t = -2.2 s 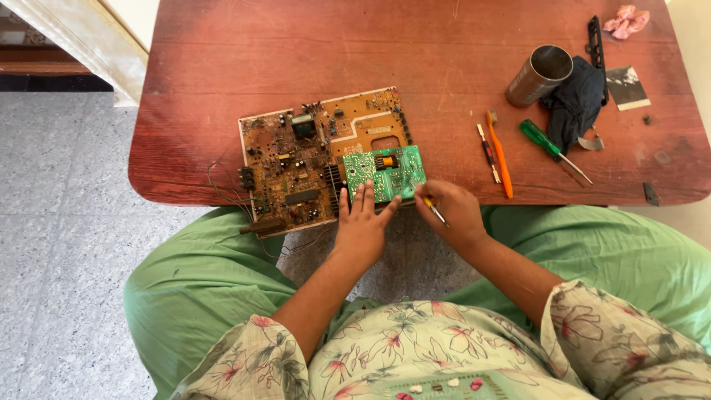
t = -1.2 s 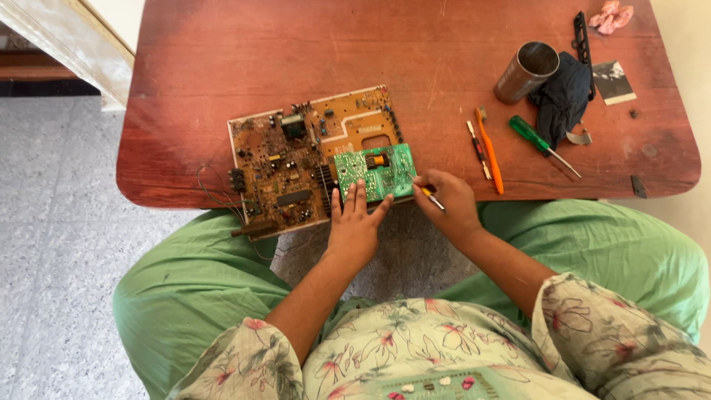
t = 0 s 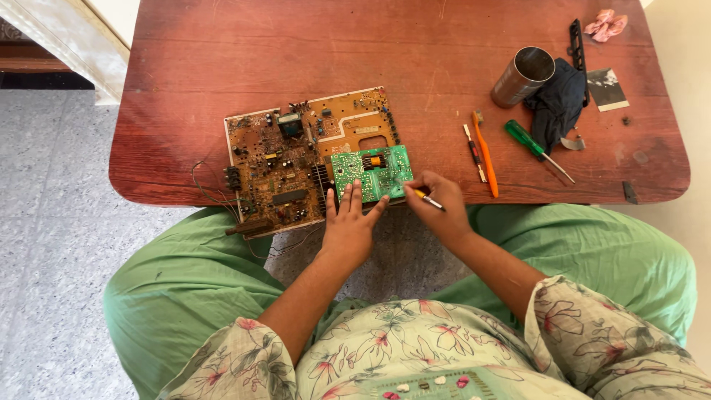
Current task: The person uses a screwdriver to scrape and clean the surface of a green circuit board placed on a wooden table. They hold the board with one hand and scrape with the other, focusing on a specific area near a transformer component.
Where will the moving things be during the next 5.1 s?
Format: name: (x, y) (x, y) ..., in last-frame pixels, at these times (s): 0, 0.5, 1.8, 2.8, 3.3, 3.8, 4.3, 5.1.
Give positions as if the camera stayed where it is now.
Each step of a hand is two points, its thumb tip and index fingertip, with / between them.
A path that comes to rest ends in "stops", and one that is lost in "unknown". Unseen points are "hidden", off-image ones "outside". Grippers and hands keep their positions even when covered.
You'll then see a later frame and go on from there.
thin yellow-handled tool: (421, 194) (425, 193) (412, 213) (413, 212) (414, 218) (416, 223) (414, 216) (409, 214)
right hand: (408, 188)/(410, 188) (410, 188)/(413, 189) (409, 212)/(409, 207) (415, 217)/(411, 211) (416, 222)/(412, 216) (415, 223)/(415, 218) (417, 218)/(413, 209) (412, 217)/(407, 208)

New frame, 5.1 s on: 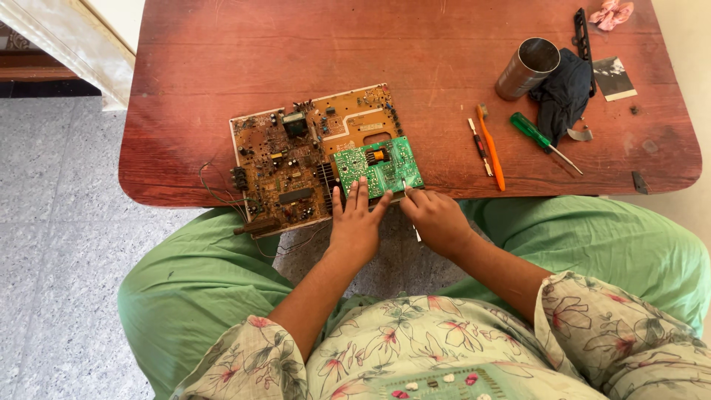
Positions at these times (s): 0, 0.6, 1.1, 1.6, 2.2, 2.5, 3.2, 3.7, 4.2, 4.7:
thin yellow-handled tool: (411, 211) (407, 222) (466, 179) (454, 184) (447, 190) (430, 211) (424, 218) (433, 201) (440, 183) (443, 169)
left hand: (367, 227)/(388, 191) (361, 222)/(370, 185) (386, 220)/(388, 190) (394, 194)/(398, 192) (370, 195)/(356, 200) (368, 211)/(359, 179) (358, 198)/(363, 184) (360, 200)/(363, 184) (405, 214)/(402, 207) (379, 222)/(379, 189)
right hand: (414, 214)/(409, 205) (414, 225)/(407, 216) (449, 177)/(450, 175) (438, 186)/(435, 183) (433, 192)/(436, 187) (419, 207)/(421, 199) (416, 212)/(418, 206) (419, 202)/(420, 197) (432, 190)/(423, 188) (432, 176)/(432, 171)

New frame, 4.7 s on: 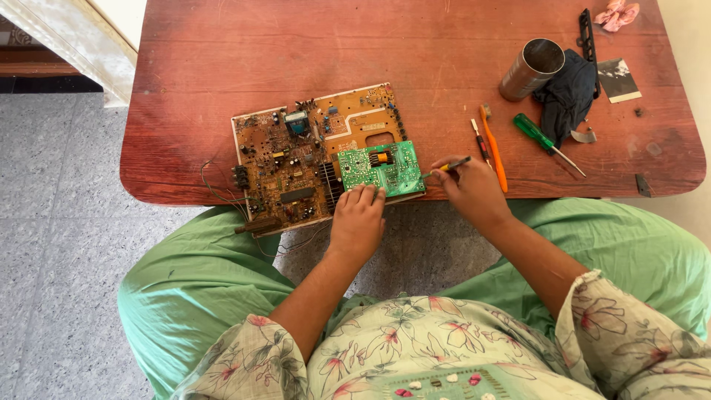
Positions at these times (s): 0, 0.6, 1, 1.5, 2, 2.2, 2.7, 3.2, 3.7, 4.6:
thin yellow-handled tool: (446, 168) (438, 172) (427, 184) (432, 178) (440, 172) (422, 182) (424, 184) (425, 175) (418, 184) (415, 199)
left hand: (381, 221)/(381, 187) (381, 222)/(378, 188) (379, 222)/(376, 188) (380, 223)/(377, 188) (365, 216)/(358, 177) (361, 218)/(359, 176) stops
right hand: (434, 174)/(435, 170) (427, 181)/(429, 179) (419, 186)/(422, 181) (423, 183)/(424, 180) (429, 178)/(432, 173) (415, 185)/(417, 180) (413, 188)/(416, 183) (414, 180)/(416, 177) (411, 187)/(409, 179) (409, 201)/(408, 193)

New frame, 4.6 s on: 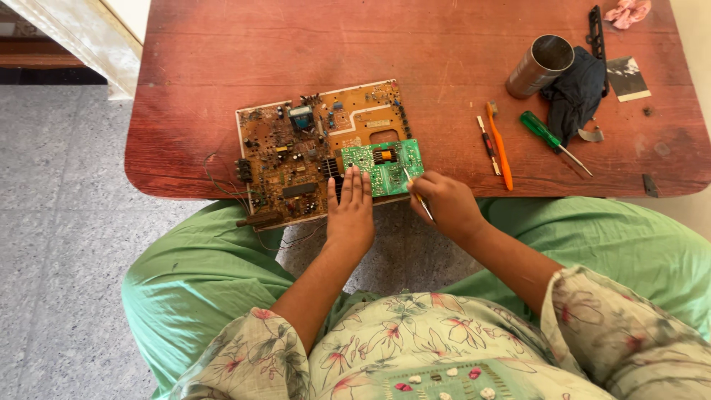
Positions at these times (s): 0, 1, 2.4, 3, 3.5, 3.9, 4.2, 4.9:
thin yellow-handled tool: (419, 197) (416, 196) (403, 213) (406, 220) (433, 207) (440, 199) (445, 184) (435, 186)
left hand: (359, 213)/(364, 173) (362, 212)/(363, 173) (361, 213)/(365, 173) (363, 214)/(365, 173) (361, 213)/(367, 173) (363, 214)/(366, 173) (372, 220)/(380, 173) (372, 221)/(388, 181)
right hand: (412, 199)/(411, 190) (409, 198)/(407, 190) (398, 216)/(397, 208) (402, 222)/(401, 215) (429, 205)/(430, 201) (433, 198)/(435, 192) (436, 184)/(437, 174) (427, 186)/(428, 178)

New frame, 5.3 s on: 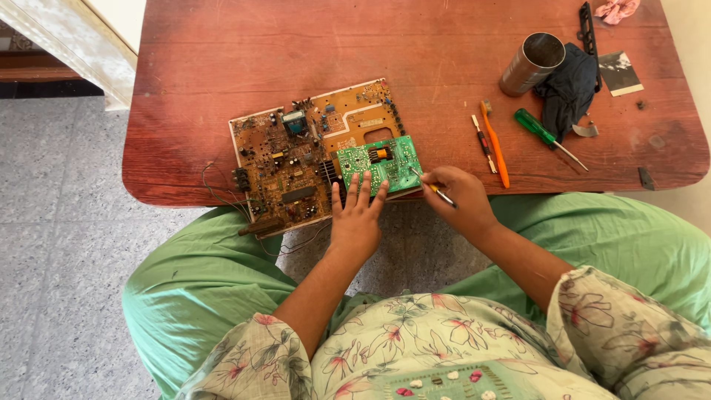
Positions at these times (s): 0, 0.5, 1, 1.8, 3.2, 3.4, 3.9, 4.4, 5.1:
thin yellow-handled tool: (433, 188) (429, 185) (430, 181) (437, 182) (436, 172) (438, 172) (452, 166) (442, 167) (465, 176)
brown and green circuit board assembly: (323, 157) (323, 157) (323, 157) (323, 157) (323, 157) (323, 157) (323, 157) (329, 161) (371, 153)
left hand: (366, 222)/(385, 183) (370, 225)/(384, 183) (367, 226)/(384, 182) (369, 225)/(384, 182) (374, 220)/(383, 175) (367, 199)/(357, 158) (333, 169)/(299, 136) (251, 168)/(209, 178) (310, 167)/(268, 146)
right hand: (425, 188)/(426, 180) (423, 186)/(422, 177) (423, 181)/(423, 172) (428, 181)/(432, 176) (426, 171)/(426, 161) (428, 171)/(429, 162) (441, 157)/(436, 156) (434, 169)/(431, 156) (451, 178)/(443, 163)

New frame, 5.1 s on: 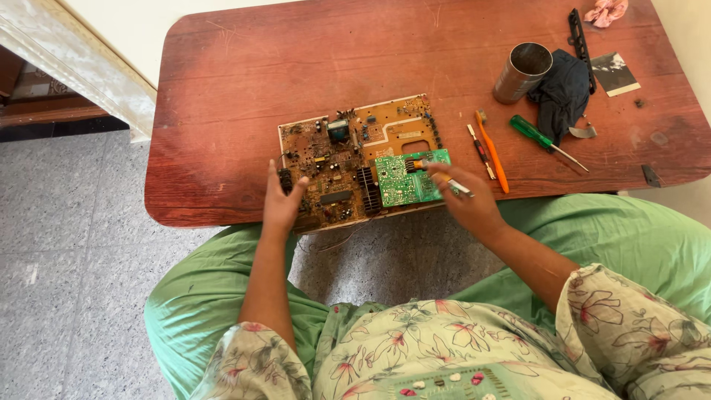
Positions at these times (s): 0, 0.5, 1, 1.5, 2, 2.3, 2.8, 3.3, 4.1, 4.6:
thin yellow-handled tool: (449, 180) (414, 217) (429, 206) (428, 193) (412, 211) (408, 214) (420, 200) (407, 217) (413, 214) (421, 200)
left hand: (305, 179)/(266, 161) (341, 209)/(316, 163) (371, 225)/(353, 169) (365, 219)/(351, 172) stops
right hand: (435, 183)/(427, 169) (409, 217)/(400, 203) (411, 205)/(405, 194) (414, 197)/(409, 188) (404, 208)/(397, 198) (402, 210)/(397, 200) (406, 204)/(400, 193) (404, 212)/(398, 202) (406, 214)/(401, 204) (409, 203)/(406, 194)

